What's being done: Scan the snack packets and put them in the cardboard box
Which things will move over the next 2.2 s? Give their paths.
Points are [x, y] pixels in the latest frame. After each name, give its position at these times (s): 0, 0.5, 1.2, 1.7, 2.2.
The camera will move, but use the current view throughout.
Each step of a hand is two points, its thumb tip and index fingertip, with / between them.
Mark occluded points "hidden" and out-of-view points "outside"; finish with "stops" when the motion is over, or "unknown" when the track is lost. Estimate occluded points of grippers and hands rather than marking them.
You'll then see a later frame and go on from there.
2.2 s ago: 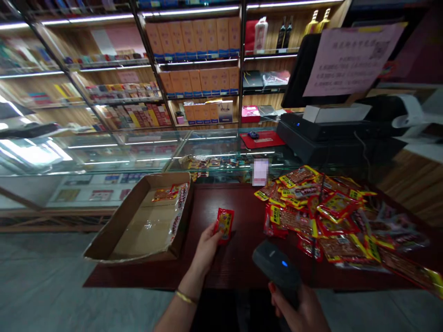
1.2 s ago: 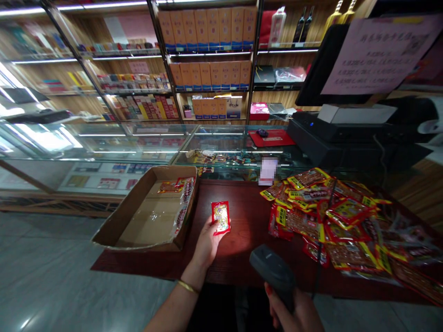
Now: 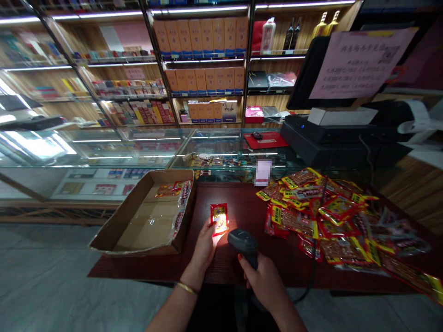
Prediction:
black handheld barcode scanner: [244, 244] [241, 242] [292, 259] [276, 243] [264, 241]
small red snack packet: [219, 218] [219, 217] [276, 204] hidden hidden
left hand: [220, 224]/[219, 217] [220, 223]/[219, 215] [280, 212]/[280, 204] [181, 185]/[181, 183] unknown
right hand: [240, 254]/[240, 263] [237, 252]/[238, 262] [282, 273]/[280, 288] [270, 256]/[264, 258] [259, 252]/[255, 253]

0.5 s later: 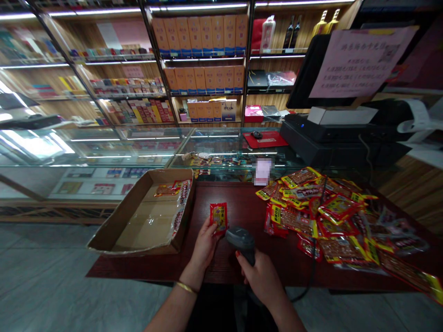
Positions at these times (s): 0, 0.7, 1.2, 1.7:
black handheld barcode scanner: [241, 242] [292, 259] [277, 243] [265, 241]
small red snack packet: [219, 217] [276, 204] hidden hidden
left hand: [220, 223]/[219, 214] [280, 212]/[280, 204] [181, 185]/[181, 183] unknown
right hand: [237, 252]/[239, 261] [283, 273]/[280, 288] [270, 256]/[265, 258] [260, 252]/[255, 253]

